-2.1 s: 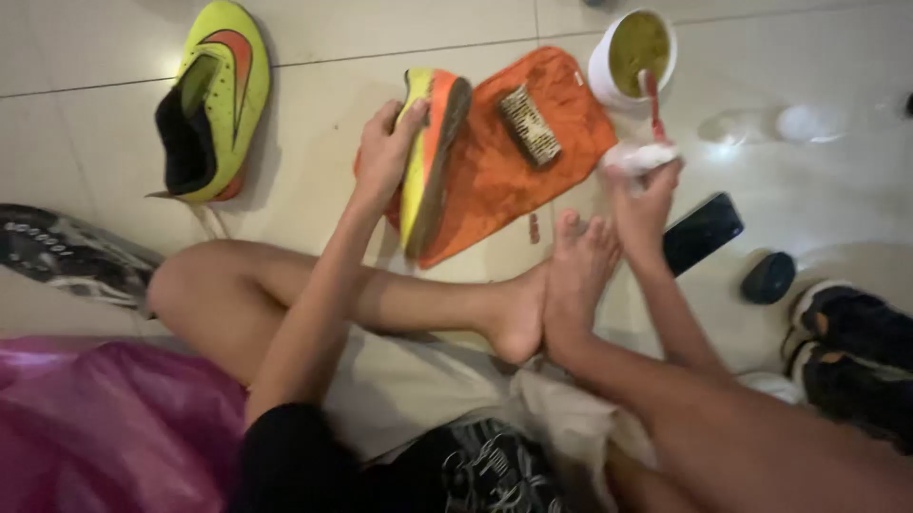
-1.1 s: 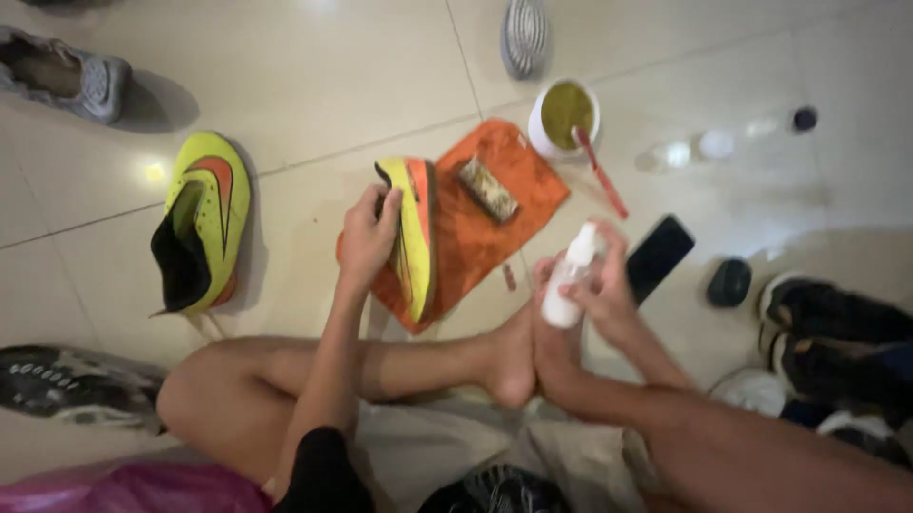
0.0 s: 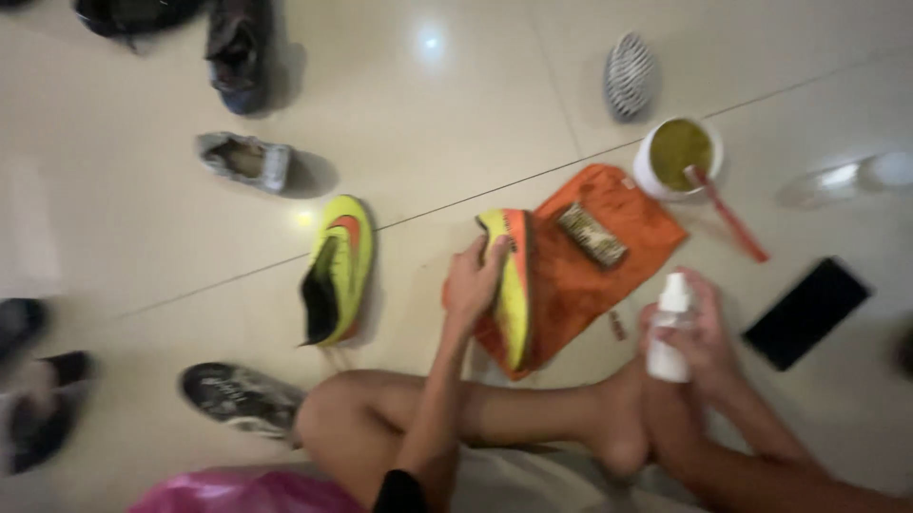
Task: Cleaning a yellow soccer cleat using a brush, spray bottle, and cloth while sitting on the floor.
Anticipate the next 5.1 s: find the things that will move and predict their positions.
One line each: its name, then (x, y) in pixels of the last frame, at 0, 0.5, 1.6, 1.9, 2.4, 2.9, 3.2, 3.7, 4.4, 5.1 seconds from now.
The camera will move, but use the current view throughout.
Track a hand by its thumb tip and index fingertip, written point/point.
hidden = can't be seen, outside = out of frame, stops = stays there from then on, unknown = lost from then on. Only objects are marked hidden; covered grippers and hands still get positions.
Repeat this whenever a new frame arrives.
yellow and orange soccer cleat: (512, 288) (484, 272) (481, 272) stops
small white spray bottle: (671, 331) (599, 258) (580, 245) (580, 241) (592, 252) (605, 265) (601, 269) (598, 265) stops
left hand: (505, 238)/(489, 243) (481, 225)/(474, 247) (473, 226)/(463, 255) (472, 225)/(463, 254) (476, 227)/(461, 257) (472, 221)/(461, 251) stops
right hand: (653, 330)/(683, 271) (582, 277)/(589, 215) (576, 258)/(572, 207) (580, 253)/(573, 210) (587, 262)/(579, 222) (594, 272)/(591, 232) (591, 274)/(588, 236) (588, 268)/(590, 229) stops

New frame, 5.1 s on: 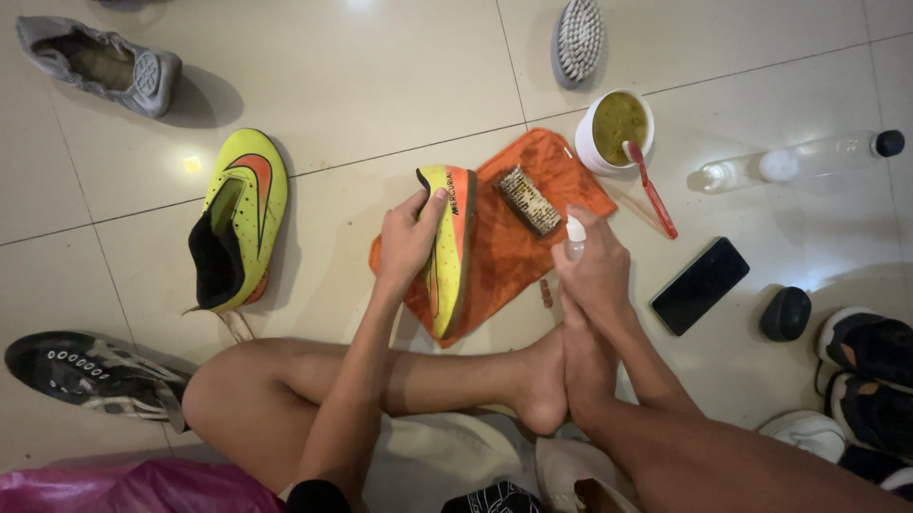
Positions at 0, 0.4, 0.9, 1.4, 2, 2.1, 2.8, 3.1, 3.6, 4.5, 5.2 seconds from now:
yellow and orange soccer cleat: (451, 249) (453, 251) (450, 252) (449, 241) (463, 221) (465, 221) (446, 205) (442, 206) (450, 204) (454, 210) (457, 211)
small white spray bottle: (575, 241) (561, 233) (561, 230) (564, 237) (574, 215) (568, 215) (548, 231) (540, 239) (521, 249) (533, 227) (554, 201)
left hand: (449, 196)/(440, 227) (447, 197)/(439, 227) (440, 200)/(438, 217) (435, 198)/(445, 213) (475, 193)/(458, 212) (473, 200)/(460, 210) (405, 230)/(410, 224) (402, 237)/(413, 223) (410, 229)/(407, 249) (413, 234)/(419, 251) (414, 239)/(420, 251)
right hand: (566, 244)/(569, 210) (555, 237)/(552, 197) (538, 244)/(556, 187) (542, 252)/(561, 188) (549, 237)/(560, 155) (544, 238)/(549, 160) (524, 254)/(527, 175) (516, 266)/(517, 188) (497, 270)/(495, 200) (510, 246)/(517, 179) (532, 217)/(542, 161)

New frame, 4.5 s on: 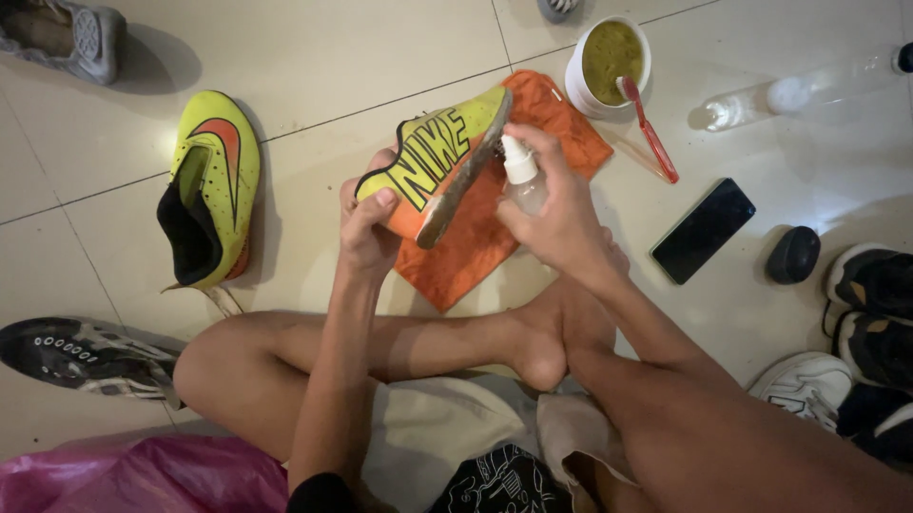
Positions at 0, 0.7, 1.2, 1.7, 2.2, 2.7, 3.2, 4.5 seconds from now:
yellow and orange soccer cleat: (435, 162) (439, 163) (439, 163) (440, 164) (437, 162) (433, 162) (430, 160) (405, 162)
small white spray bottle: (524, 178) (546, 150) (554, 145) (564, 135) (541, 161) (541, 163) (576, 126) (557, 195)
wooden scrub brush: (515, 146) (515, 146) (515, 146) (515, 146) (515, 146) (515, 146) (515, 146) (525, 164)
left hand: (392, 191)/(401, 210) (394, 197)/(402, 210) (383, 202)/(399, 183) (380, 202)/(395, 179) (382, 197)/(391, 206) (376, 194)/(389, 200) (365, 196)/(374, 164) (380, 186)/(375, 168)
right hand: (500, 200)/(503, 124) (523, 168)/(531, 105) (536, 166)/(546, 104) (544, 157)/(556, 91) (516, 186)/(523, 115) (523, 180)/(531, 119) (552, 151)/(578, 89) (537, 174)/(596, 98)

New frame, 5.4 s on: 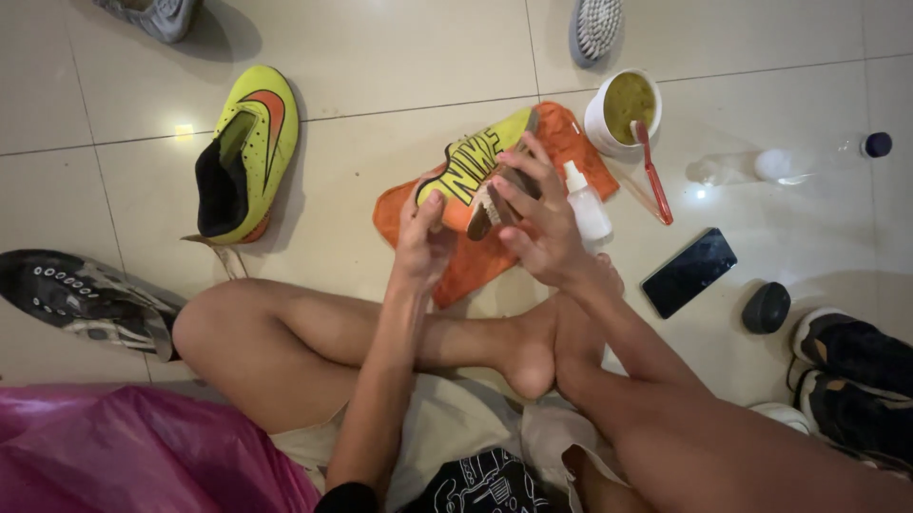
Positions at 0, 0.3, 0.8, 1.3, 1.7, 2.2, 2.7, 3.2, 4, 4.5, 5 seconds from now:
yellow and orange soccer cleat: (474, 168) (466, 177) (475, 190) (490, 184) (497, 172) stops
wooden scrub brush: (506, 197) (490, 211) (483, 227) (519, 195) (519, 203) (487, 224) (494, 215) (490, 215) (488, 219) (494, 214) (497, 214)
left hand: (432, 200)/(443, 193) (426, 187)/(429, 195) (443, 173)/(442, 205) (454, 166)/(446, 205) (469, 177)/(467, 195) (464, 182)/(453, 192) (468, 186)/(451, 206) (468, 184)/(450, 209) (468, 184)/(449, 211) (466, 184)/(450, 211) (473, 186)/(456, 207)
right hand: (503, 234)/(491, 183) (466, 239)/(470, 190) (453, 258)/(473, 217) (498, 223)/(518, 193) (500, 225)/(521, 193) (475, 255)/(489, 222) (471, 256)/(491, 218) (466, 265)/(482, 225) (466, 262)/(476, 232) (477, 256)/(487, 227) (474, 254)/(489, 227)

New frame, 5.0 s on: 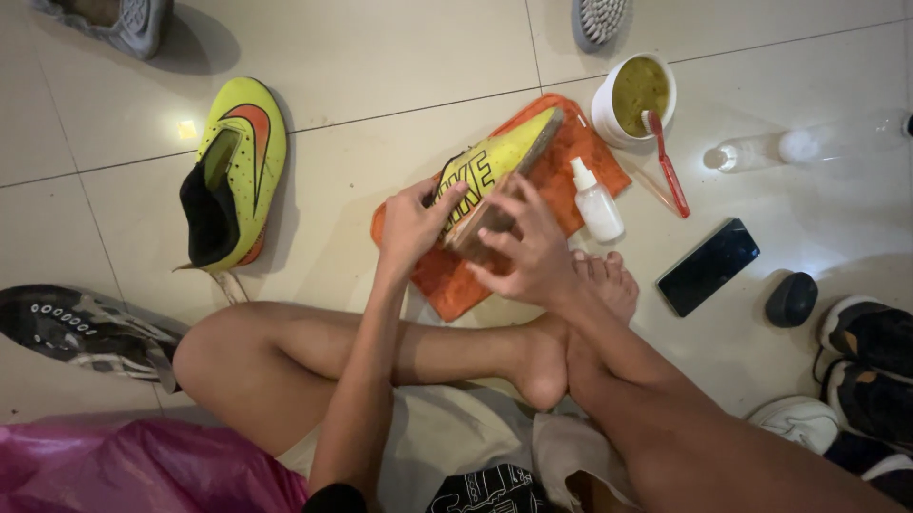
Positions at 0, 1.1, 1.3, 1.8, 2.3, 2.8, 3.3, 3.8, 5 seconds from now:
wooden scrub brush: (488, 222) (472, 232) (486, 220) (475, 230) (472, 232) (483, 221) stops
right hand: (467, 261)/(481, 233) (456, 273)/(464, 247) (461, 260)/(477, 229) (459, 275)/(467, 249) (455, 275)/(464, 251) (462, 261)/(473, 232) (464, 261)/(471, 239) (456, 272)/(461, 250) (459, 271)/(468, 239)

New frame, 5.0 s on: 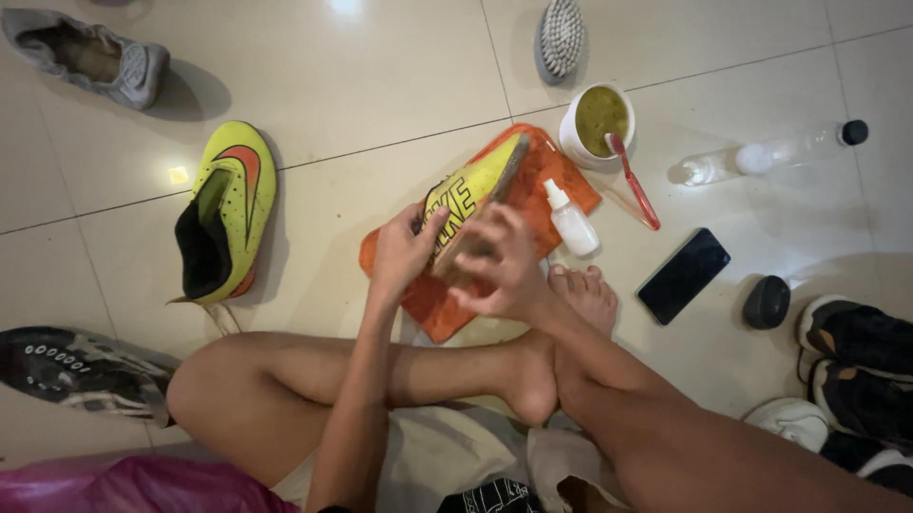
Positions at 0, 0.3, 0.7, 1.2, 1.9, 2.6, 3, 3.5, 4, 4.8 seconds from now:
wooden scrub brush: (465, 248) (459, 258) (466, 246) (458, 262) (463, 250) (457, 260) (456, 265) (461, 246) stops
right hand: (448, 291)/(454, 260) (446, 300)/(448, 274) (449, 293)/(457, 260) (446, 305)/(449, 275) (448, 298)/(455, 263) (442, 307)/(448, 278) (444, 315)/(446, 282) (449, 291)/(459, 257) (448, 289)/(459, 254) (448, 282)/(461, 248)

